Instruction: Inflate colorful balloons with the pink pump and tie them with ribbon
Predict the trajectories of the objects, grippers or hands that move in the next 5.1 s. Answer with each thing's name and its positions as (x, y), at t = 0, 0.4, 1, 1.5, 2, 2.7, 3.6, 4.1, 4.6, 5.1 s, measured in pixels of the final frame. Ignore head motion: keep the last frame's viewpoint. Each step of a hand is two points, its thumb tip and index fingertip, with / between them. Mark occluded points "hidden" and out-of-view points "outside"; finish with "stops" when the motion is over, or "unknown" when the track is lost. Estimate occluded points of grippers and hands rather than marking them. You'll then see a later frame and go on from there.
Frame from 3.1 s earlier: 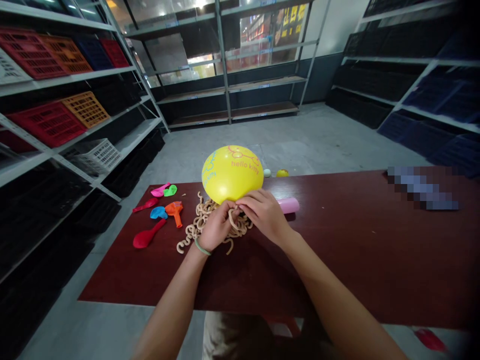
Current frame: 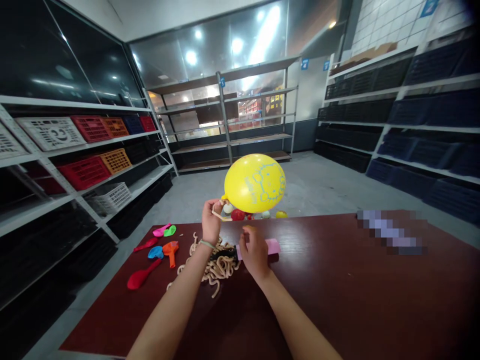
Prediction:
yellow printed balloon: (255, 183) (277, 178) (279, 175) hidden hidden hidden hidden hidden hidden hidden
red balloon: (139, 277) (139, 277) (139, 277) (145, 271) (167, 268) (221, 227) (201, 223) (199, 223) (200, 222) (204, 221)
pink hand pump: (269, 247) (269, 247) (269, 247) (269, 247) (269, 247) (252, 253) (261, 245) stops
beige curly ribbon piece: (217, 214) (238, 211) (269, 206) hidden hidden hidden hidden hidden hidden hidden
left hand: (220, 202)/(220, 200) (230, 208)/(218, 192) (183, 237)/(184, 233) (149, 272)/(146, 262) (158, 267)/(160, 264) (216, 224)/(223, 224) (204, 226)/(202, 220) (207, 225)/(200, 220) (212, 226)/(203, 219) (218, 229)/(208, 218)
right hand: (245, 235)/(241, 228) (246, 235)/(242, 228) (231, 246)/(226, 242) (209, 274)/(202, 270) (211, 265)/(205, 262) (255, 258)/(250, 242) (262, 251)/(260, 234) stops

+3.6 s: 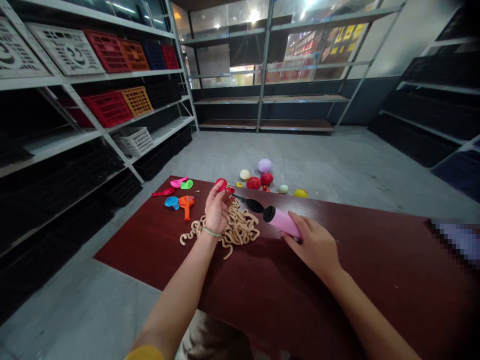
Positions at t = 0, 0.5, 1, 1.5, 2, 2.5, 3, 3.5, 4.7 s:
red balloon: (222, 185) (219, 185) (220, 183) (226, 184) (229, 182) (218, 198) (215, 198) (204, 197) (175, 185)
pink hand pump: (282, 221) (284, 221) (284, 219) (282, 220) (280, 220) (269, 225) (263, 226) (257, 227) (262, 227)
left hand: (225, 189)/(222, 181) (228, 189)/(220, 180) (235, 191)/(224, 180) (241, 195)/(231, 180) (238, 195)/(221, 188) (229, 190)/(239, 193) (228, 193)/(235, 199) (214, 188)/(221, 196) (198, 188)/(200, 195)
right hand: (287, 231)/(290, 213) (288, 230)/(291, 212) (288, 229)/(292, 212) (286, 230)/(291, 213) (282, 230)/(288, 213) (271, 238)/(277, 217) (268, 239)/(270, 221) (261, 242)/(265, 223) (277, 237)/(279, 224)

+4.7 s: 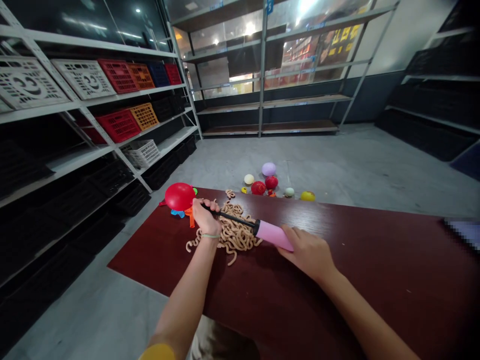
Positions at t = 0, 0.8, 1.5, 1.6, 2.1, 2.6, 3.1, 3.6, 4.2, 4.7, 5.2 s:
red balloon: (179, 196) (197, 195) (189, 196) (206, 190) (178, 199) (175, 193) (204, 187) (187, 197) (169, 201) (181, 196) (195, 189)
left hand: (201, 197)/(204, 204) (221, 203)/(225, 209) (216, 201)/(217, 207) (230, 202)/(232, 209) (209, 197)/(211, 204) (205, 197)/(207, 202) (232, 203)/(238, 211) (219, 203)/(225, 208) (201, 199)/(204, 203) (217, 198)/(221, 204) (223, 202)/(228, 208)
right hand: (281, 243)/(283, 229) (276, 244)/(278, 229) (275, 243)/(278, 228) (271, 244)/(275, 230) (280, 242)/(282, 227) (287, 240)/(286, 224) (275, 243)/(278, 231) (278, 241)/(281, 231) (283, 238)/(286, 225) (277, 242)/(280, 228) (272, 246)/(275, 232)

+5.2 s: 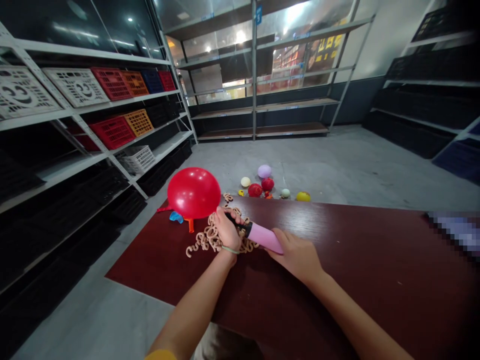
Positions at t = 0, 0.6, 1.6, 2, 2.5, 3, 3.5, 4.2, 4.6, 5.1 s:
red balloon: (193, 193) (170, 204) (180, 205) (180, 199) (180, 197) (180, 198) (199, 192) (189, 188) (189, 184) (185, 184)
left hand: (222, 205)/(227, 211) (204, 201)/(208, 207) (218, 204)/(223, 210) (214, 203)/(219, 209) (215, 203)/(218, 209) (214, 201)/(218, 208) (223, 203)/(231, 206) (212, 203)/(218, 208) (215, 202)/(218, 206) (203, 201)/(211, 206)

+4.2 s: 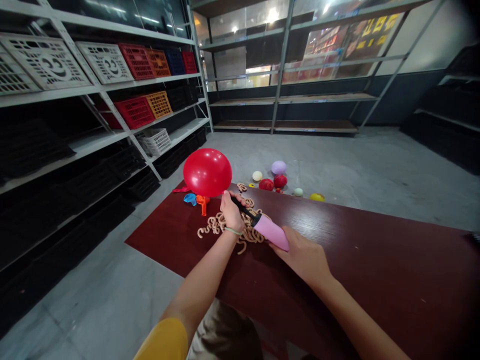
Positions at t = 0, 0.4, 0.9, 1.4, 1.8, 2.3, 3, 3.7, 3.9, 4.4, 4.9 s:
red balloon: (207, 172) (208, 168) (204, 167) (178, 169) (211, 154) (247, 165) (269, 188) (280, 176) (282, 176) (270, 183) (258, 186)
pink hand pump: (269, 229) (275, 228) (276, 230) (287, 226) (278, 228) (277, 226) (264, 229) stops
left hand: (228, 190)/(233, 195) (231, 189)/(234, 193) (220, 187)/(226, 192) (204, 183)/(210, 189) (223, 184)/(228, 194) (242, 198)/(241, 210) (251, 208)/(250, 215) (246, 200)/(247, 214) (249, 201)/(249, 210) (243, 200)/(243, 202) (240, 198)/(240, 200)
right hand: (275, 243)/(282, 235) (280, 242)/(286, 231) (280, 243)/(287, 234) (292, 234)/(296, 219) (285, 235)/(284, 216) (286, 234)/(288, 217) (254, 210)/(241, 190) (265, 199)/(248, 189) (267, 198)/(249, 189) (260, 214)/(242, 202) (244, 247)/(241, 250)

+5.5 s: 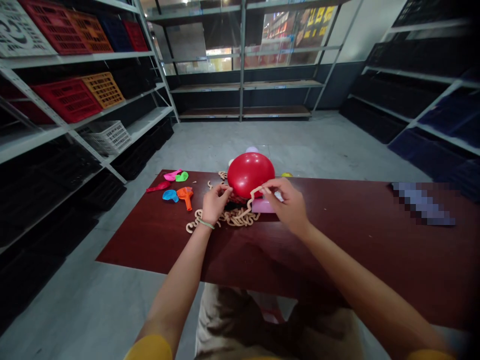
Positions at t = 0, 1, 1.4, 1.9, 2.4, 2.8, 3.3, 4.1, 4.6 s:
red balloon: (251, 175) (238, 180) (239, 166) (224, 158) (235, 170) (240, 169) (238, 175) (243, 177) (244, 173)
beige curly ribbon piece: (253, 195) (225, 173) (225, 179) (228, 184) (232, 183) (233, 184) (237, 180) (230, 189) (235, 193)
left hand: (231, 189)/(231, 191) (224, 186)/(225, 186) (219, 183)/(221, 185) (222, 185)/(221, 186) (219, 184)/(220, 187) (224, 189)/(227, 183) (235, 188)/(236, 190) (231, 189)/(233, 200) (237, 197)/(236, 204)
right hand: (265, 190)/(262, 189) (231, 168)/(229, 169) (232, 177)/(233, 178) (235, 180)/(232, 181) (245, 178)/(240, 179) (242, 177)/(238, 177) (241, 168)/(238, 171) (235, 174)/(228, 171) (244, 195)/(233, 192)

